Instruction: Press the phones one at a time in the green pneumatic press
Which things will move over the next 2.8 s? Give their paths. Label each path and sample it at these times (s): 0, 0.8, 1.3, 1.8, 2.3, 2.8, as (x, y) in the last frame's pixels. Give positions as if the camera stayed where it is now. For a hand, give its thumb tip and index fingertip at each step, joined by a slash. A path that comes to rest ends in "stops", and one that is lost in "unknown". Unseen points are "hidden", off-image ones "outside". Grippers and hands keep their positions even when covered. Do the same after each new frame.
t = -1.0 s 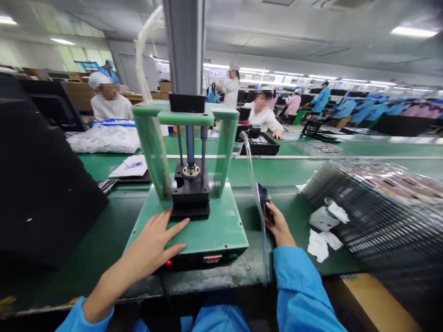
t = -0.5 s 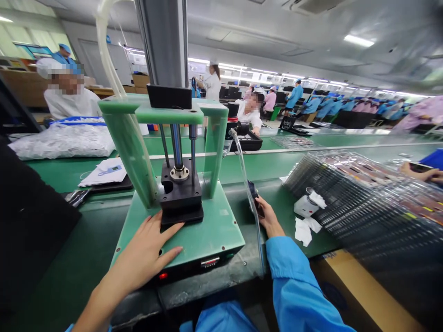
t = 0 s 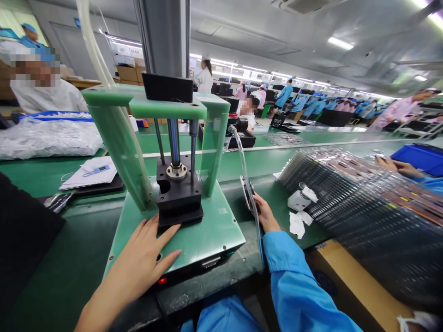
black-screen smartphone with silver edge: hidden (180, 207) (178, 213) (144, 278) (13, 304) (116, 242)
black-screen smartphone with silver edge: (248, 196) (252, 191) (255, 190) (271, 276) (174, 197) (176, 196)
left hand: (178, 250)/(179, 224) (175, 245)/(171, 220) (182, 230)/(180, 212) (115, 326)/(137, 288) outside/(34, 328) (125, 296)/(109, 263)
right hand: (250, 196)/(249, 190) (253, 193)/(254, 191) (259, 201)/(259, 197) (264, 261)/(251, 232) (181, 199)/(179, 193) (192, 212)/(193, 199)

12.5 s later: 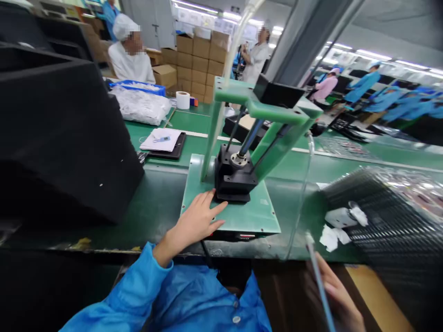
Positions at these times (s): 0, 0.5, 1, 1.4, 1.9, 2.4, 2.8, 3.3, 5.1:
black-screen smartphone with blue edge: hidden (291, 288) (290, 285) (279, 278) (267, 282) (266, 278) (287, 275) (286, 267) hidden

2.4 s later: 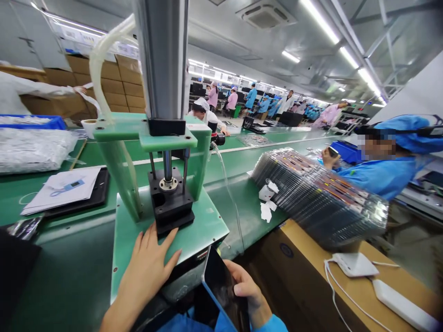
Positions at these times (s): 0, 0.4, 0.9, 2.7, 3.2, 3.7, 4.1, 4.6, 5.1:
black-screen smartphone with silver edge: hidden hidden hidden hidden hidden hidden (142, 286) outside (69, 290)
black-screen smartphone with blue edge: (225, 290) (241, 272) (240, 263) hidden (228, 274) (252, 284) (255, 280) (180, 211) (168, 208)
right hand: (236, 294)/(215, 264) (260, 281)/(233, 261) (263, 272)/(235, 256) unknown

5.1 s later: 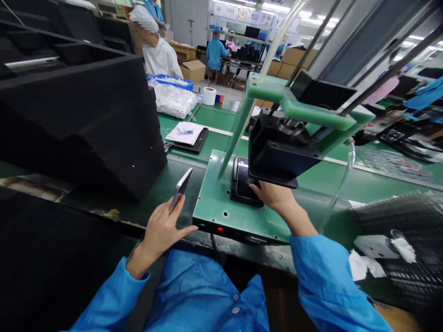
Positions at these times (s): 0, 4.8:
left hand: (194, 223)/(185, 195) (184, 215)/(182, 222)
right hand: (252, 185)/(250, 179) (298, 182)/(293, 183)

